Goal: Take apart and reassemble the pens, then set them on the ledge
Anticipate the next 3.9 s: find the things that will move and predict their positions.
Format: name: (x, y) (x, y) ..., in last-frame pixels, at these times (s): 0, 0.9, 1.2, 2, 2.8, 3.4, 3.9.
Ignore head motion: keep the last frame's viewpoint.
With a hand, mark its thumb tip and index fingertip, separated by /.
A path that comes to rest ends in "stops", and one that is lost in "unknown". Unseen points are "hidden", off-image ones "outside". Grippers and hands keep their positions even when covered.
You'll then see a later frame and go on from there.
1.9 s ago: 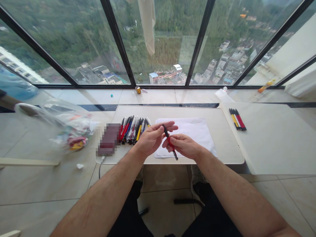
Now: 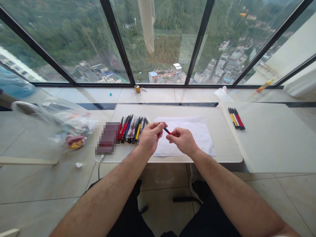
red pen barrel: (170, 134) (175, 143) (176, 144) (177, 145) (180, 147) (185, 142) (187, 142)
thin ink refill: hidden hidden hidden hidden (167, 132) (175, 125) (176, 124)
left hand: (165, 125)/(164, 124) (166, 124)/(161, 126) (166, 125)/(162, 127) (167, 125)/(162, 127) (162, 120)/(157, 123) (168, 122)/(165, 125) (165, 123)/(162, 126)
right hand: (167, 136)/(170, 139) (167, 138)/(169, 137) (167, 139)/(170, 138) (168, 139)/(171, 137) (169, 137)/(169, 138) (177, 131)/(175, 131) (178, 130)/(176, 131)

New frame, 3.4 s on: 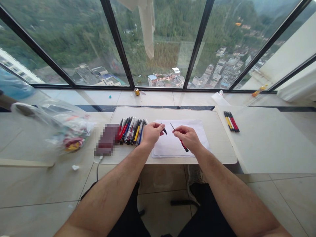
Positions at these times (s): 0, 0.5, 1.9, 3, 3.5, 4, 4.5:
red pen barrel: (183, 144) (185, 143) (179, 148) (189, 146) (182, 147) (180, 147) (172, 136)
thin ink refill: (173, 127) (174, 126) (169, 132) (181, 128) (175, 129) (159, 119) (159, 131)
left hand: (166, 124)/(163, 127) (163, 125)/(160, 129) (170, 127)/(166, 128) (170, 128)/(166, 130) (177, 128)/(174, 129) (157, 114)/(154, 115) (160, 124)/(158, 126)
right hand: (175, 133)/(173, 133) (176, 132)/(174, 133) (171, 138)/(170, 139) (182, 133)/(181, 135) (176, 134)/(174, 135) (173, 136)/(173, 135) (169, 126)/(170, 128)

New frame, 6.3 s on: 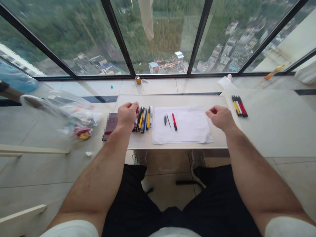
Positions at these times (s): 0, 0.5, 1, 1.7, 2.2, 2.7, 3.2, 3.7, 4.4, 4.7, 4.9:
red pen barrel: (174, 122) (174, 122) (174, 122) (174, 122) (174, 122) (175, 120) (177, 120) (170, 131) (171, 136) (167, 129) (166, 130)
left hand: (138, 103)/(137, 108) (144, 105)/(144, 109) (149, 108)/(147, 113) (157, 118)/(155, 122) (162, 128)/(162, 129) (164, 128)/(163, 130) (164, 128)/(163, 130) (172, 132)/(170, 132) (172, 138)/(172, 139) (168, 131)/(167, 132) (167, 132)/(166, 133)
right hand: (207, 112)/(209, 114) (200, 110)/(203, 113) (195, 112)/(197, 115) (184, 117)/(186, 120) (182, 119)/(183, 122) (176, 120)/(179, 123) (177, 123)/(180, 124) (169, 135)/(171, 139) (178, 123)/(177, 125) (170, 124)/(173, 124) (170, 124)/(173, 123)

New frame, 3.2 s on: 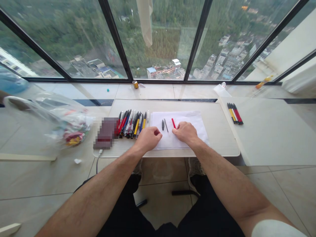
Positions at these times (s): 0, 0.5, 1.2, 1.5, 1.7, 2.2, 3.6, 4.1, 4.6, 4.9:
red pen barrel: (174, 126) (167, 138) (168, 144) (164, 136) (163, 137) (163, 136) (166, 136) stops
thin ink refill: (166, 125) (166, 125) (166, 125) (166, 125) (167, 125) (170, 121) (177, 125) (175, 126) (174, 130) (174, 131)
left hand: (161, 134)/(160, 136) (170, 139)/(167, 139) (170, 146)/(169, 147) (165, 138)/(164, 139) (164, 139)/(163, 140) (163, 139)/(162, 140) (167, 139)/(166, 140) stops
right hand: (175, 130)/(178, 131) (166, 142)/(168, 146) (176, 129)/(175, 131) (167, 130)/(171, 130) (168, 130)/(171, 130) (172, 127)/(173, 129) (172, 129)/(171, 130) (175, 124)/(178, 126) stops

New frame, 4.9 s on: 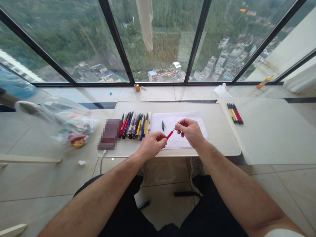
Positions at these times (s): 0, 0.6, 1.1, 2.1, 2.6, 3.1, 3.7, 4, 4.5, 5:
red pen barrel: (168, 136) (168, 136) (168, 136) (164, 133) (159, 134) (160, 135) (161, 135) (163, 133) stops
thin ink refill: (174, 130) (174, 129) (173, 130) (169, 122) (163, 118) (165, 119) (166, 120) (168, 122) (173, 125) (173, 125)
left hand: (168, 140)/(167, 142) (168, 140)/(167, 141) (167, 140)/(167, 142) (164, 136)/(163, 138) (162, 134)/(160, 135) (163, 134)/(161, 136) (163, 135)/(162, 136) (164, 135)/(163, 137) stops
right hand: (175, 125)/(177, 127) (176, 123)/(178, 126) (174, 125)/(176, 127) (172, 123)/(171, 126) (166, 125)/(166, 127) (168, 124)/(167, 125) (175, 125)/(175, 125) (182, 120)/(180, 119) (184, 119)/(184, 117) (183, 120)/(183, 118)

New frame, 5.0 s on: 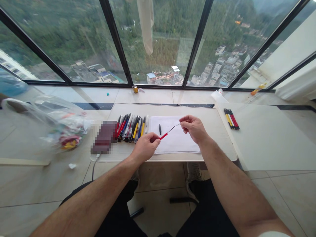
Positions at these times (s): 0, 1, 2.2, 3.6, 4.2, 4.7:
black pen grip tip: (160, 129) (160, 129) (160, 129) (185, 117) (181, 118) (175, 123)
thin ink refill: (171, 129) (172, 130) (167, 124) (171, 126) (171, 127) (168, 130)
small metal spring: (178, 125) (178, 126) (169, 121) (174, 124) hidden hidden
right hand: (181, 124)/(181, 122) (181, 126)/(180, 123) (173, 127)/(172, 127) (185, 118)/(186, 118) (180, 119)/(182, 118) (174, 124)/(175, 123)

